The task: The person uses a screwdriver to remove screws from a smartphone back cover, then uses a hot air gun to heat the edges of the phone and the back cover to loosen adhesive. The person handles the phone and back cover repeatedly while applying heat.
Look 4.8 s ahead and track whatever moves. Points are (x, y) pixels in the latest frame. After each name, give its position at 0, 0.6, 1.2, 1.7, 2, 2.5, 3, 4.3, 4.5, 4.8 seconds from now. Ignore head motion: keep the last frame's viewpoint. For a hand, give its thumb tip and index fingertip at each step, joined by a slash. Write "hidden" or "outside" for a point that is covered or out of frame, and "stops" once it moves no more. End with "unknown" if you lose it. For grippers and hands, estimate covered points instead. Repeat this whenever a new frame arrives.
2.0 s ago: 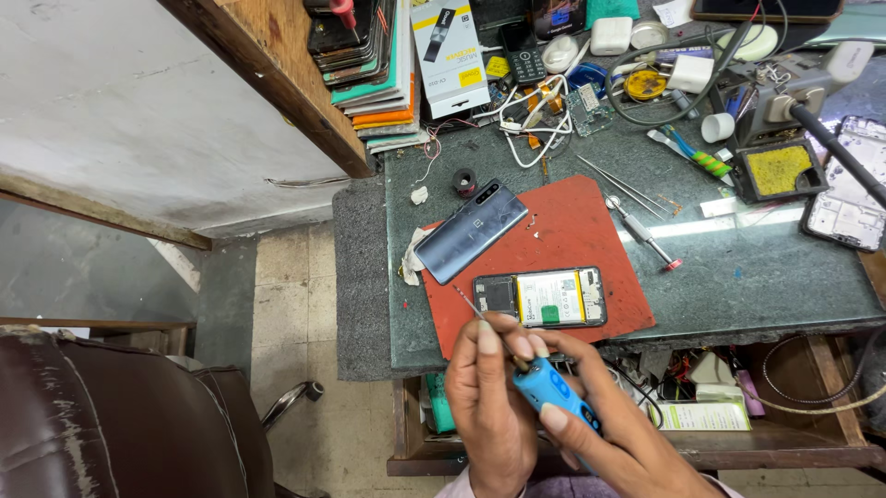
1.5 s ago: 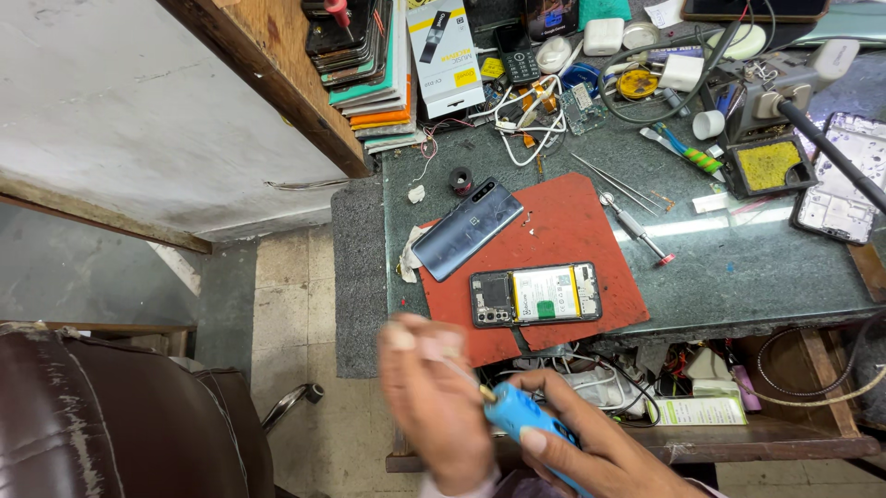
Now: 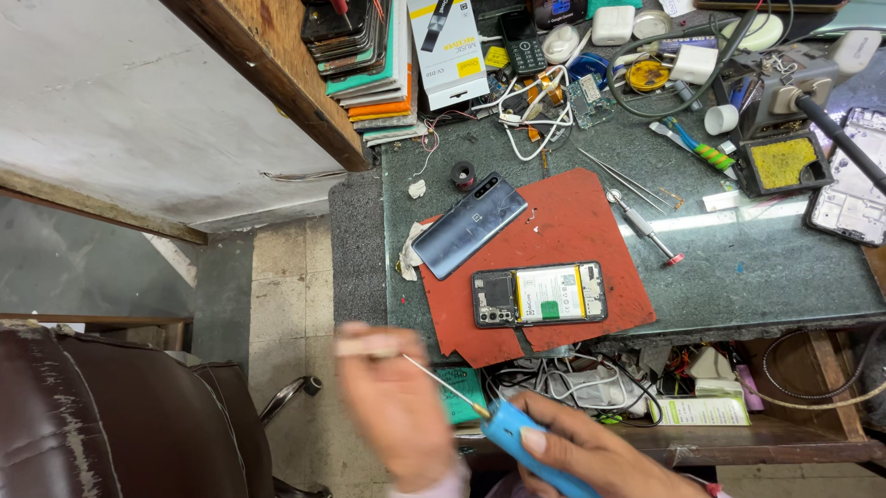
blue rotary glue remover tool: (529, 441) (539, 430) (533, 439) (535, 438) (553, 419) (643, 379) (645, 383) (611, 407) (601, 409) (608, 403)
opened smartphone with exposed battery: (540, 295) (540, 295) (540, 295) (540, 295) (540, 295) (540, 295) (538, 299) (549, 269) (544, 267) (542, 267)
left hand: (350, 338)/(359, 333) (426, 345)/(436, 333) (414, 343)/(421, 344) (381, 348)/(396, 339) (384, 360)/(397, 362) (463, 338)/(459, 326) (504, 341)/(473, 265) (532, 353)/(489, 292) (532, 361)/(518, 306) (533, 363)/(519, 305)
right hand: (534, 434)/(504, 413) (538, 423)/(516, 407) (531, 434)/(513, 414) (528, 444)/(506, 410) (553, 420)/(532, 394) (657, 360)/(620, 341) (650, 354)/(623, 342) (597, 388)/(589, 368) (585, 394)/(581, 372) (589, 380)/(591, 368)

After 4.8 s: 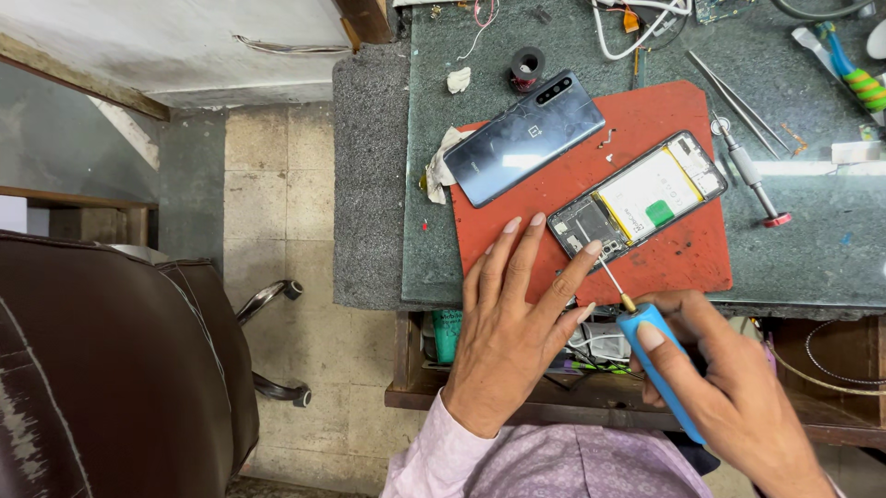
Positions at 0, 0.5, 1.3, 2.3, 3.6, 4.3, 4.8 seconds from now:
blue rotary glue remover tool: (660, 360) (708, 316) (812, 337) (779, 317) (699, 265) (701, 263) (697, 272)
opened smartphone with exposed battery: (638, 201) (635, 200) (673, 206) (647, 233) (621, 228) stops
left hand: (589, 311)/(595, 245) (605, 296)/(572, 210) (688, 206)/(660, 173) (646, 274)/(663, 209) (656, 269)/(630, 178) (656, 270)/(632, 178) (651, 269)/(646, 181)
right hand: (645, 334)/(643, 319) (693, 297)/(696, 270) (823, 311)/(798, 277) (751, 317)/(758, 279) (674, 274)/(700, 221) (674, 271)/(701, 227) (679, 282)/(701, 233)

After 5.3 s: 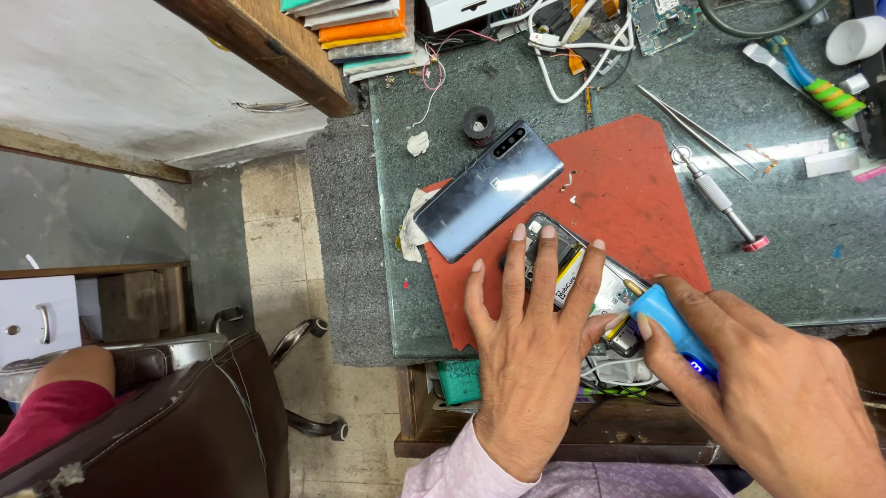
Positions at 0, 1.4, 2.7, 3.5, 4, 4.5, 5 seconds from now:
blue rotary glue remover tool: (673, 326) (655, 313) (651, 311) (651, 312) (661, 387) (633, 428) (748, 375)
left hand: (615, 320)/(594, 245) (609, 322)/(589, 244) (604, 326)/(588, 248) (606, 326)/(586, 248) (528, 304)/(524, 293) (452, 336)/(440, 336) (322, 315)/(329, 320)
right hand: (655, 345)/(676, 281) (633, 323)/(658, 269) (627, 328)/(650, 268) (624, 322)/(651, 269) (638, 403)/(637, 328) (616, 446)/(612, 373) (716, 375)/(739, 337)

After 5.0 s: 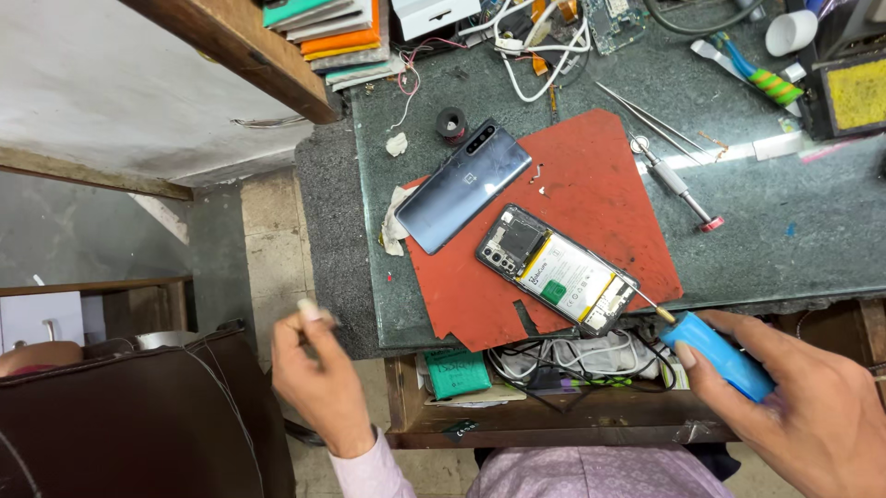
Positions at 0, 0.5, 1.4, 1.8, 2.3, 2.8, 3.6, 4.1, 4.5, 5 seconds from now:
blue rotary glue remover tool: (714, 354) (718, 357) (736, 376) (723, 366) (733, 368) (721, 348) (714, 344) (706, 342) (700, 339) (685, 390)
left hand: (314, 311)/(321, 317) (625, 336)/(596, 276) (578, 340)/(636, 274) (584, 342)/(639, 276) (587, 337)/(638, 277) (587, 338)/(637, 278) (590, 339)/(638, 280) (593, 340)/(638, 281) (597, 341)/(638, 281) (553, 338)/(543, 313)
right hand: (683, 355)/(706, 319) (690, 362)/(710, 313) (696, 377)/(721, 330) (689, 370)/(716, 320) (697, 374)/(717, 319) (688, 352)/(705, 307) (679, 350)/(701, 306) (673, 347)/(694, 305) (671, 347)/(690, 303) (666, 405)/(666, 342)

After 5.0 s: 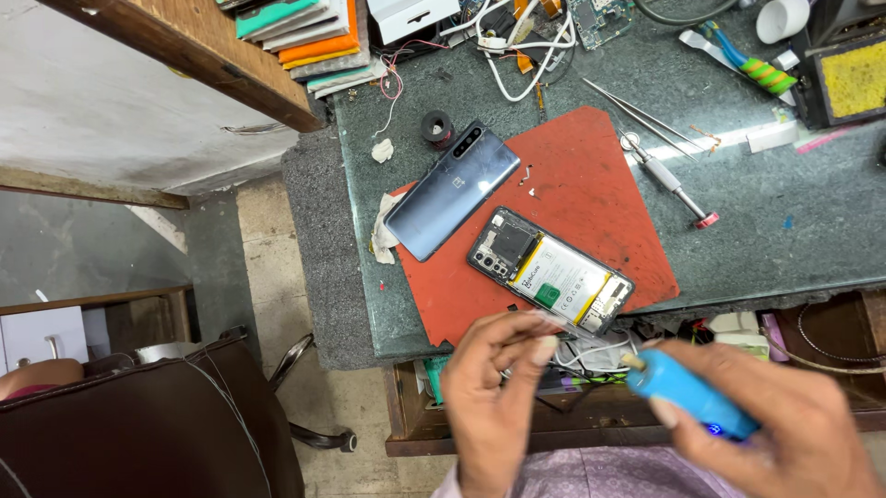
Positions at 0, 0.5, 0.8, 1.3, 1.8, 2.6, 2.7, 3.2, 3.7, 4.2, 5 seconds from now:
blue rotary glue remover tool: (687, 393) (677, 415) (723, 352) (703, 343) (726, 358) (726, 352) (726, 350) (732, 349) (732, 352) (780, 354) (700, 368)
left hand: (549, 344)/(539, 318) (358, 343)/(355, 350) (298, 344)/(329, 354) (600, 335)/(595, 290) (595, 333)/(631, 274) (602, 335)/(632, 274) (602, 337)/(632, 276) (602, 336)/(633, 280) (602, 338)/(633, 279) (618, 362)/(585, 274) (619, 314)/(555, 230)
right hand: (667, 408)/(666, 344) (658, 434)/(660, 363) (694, 355)/(710, 307) (676, 354)/(699, 299) (698, 361)/(719, 309) (695, 356)/(718, 305) (695, 354)/(716, 302) (693, 350)/(716, 303) (698, 355)/(717, 304) (749, 348)/(764, 308) (686, 362)/(700, 335)

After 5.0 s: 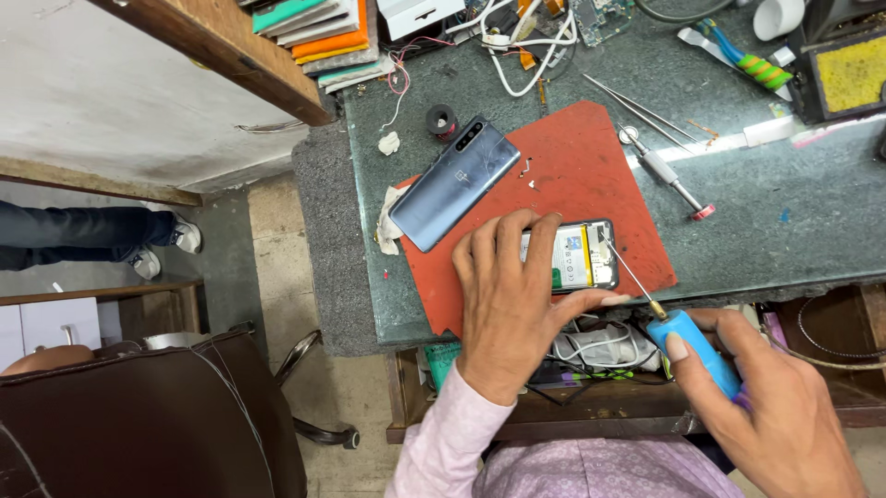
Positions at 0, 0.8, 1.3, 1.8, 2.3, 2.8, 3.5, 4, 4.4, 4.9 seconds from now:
blue rotary glue remover tool: (694, 356) (660, 326) (655, 325) (648, 328) (656, 335) (668, 358) (673, 370) (674, 373) (707, 364) (717, 362)
opened smartphone with exposed battery: (540, 259) (528, 263) (523, 258) (519, 258) (520, 259) (524, 258) (529, 255) (530, 255) (533, 262) (533, 262)
left hand: (613, 300)/(550, 218) (557, 291)/(603, 231) (556, 285)/(598, 228) (553, 286)/(591, 230) (552, 287)/(596, 231) (556, 283)/(601, 229) (579, 270)/(557, 210) (584, 271)/(552, 211) (574, 263)/(504, 189) (451, 204)/(409, 156)
right hand: (679, 350)/(694, 324) (645, 321)/(673, 304) (637, 321)/(671, 300) (628, 325)/(668, 310) (636, 331)/(674, 309) (648, 354)/(685, 332) (653, 367)/(688, 347) (655, 371)/(689, 346) (696, 360)/(718, 333) (714, 350)/(721, 325)

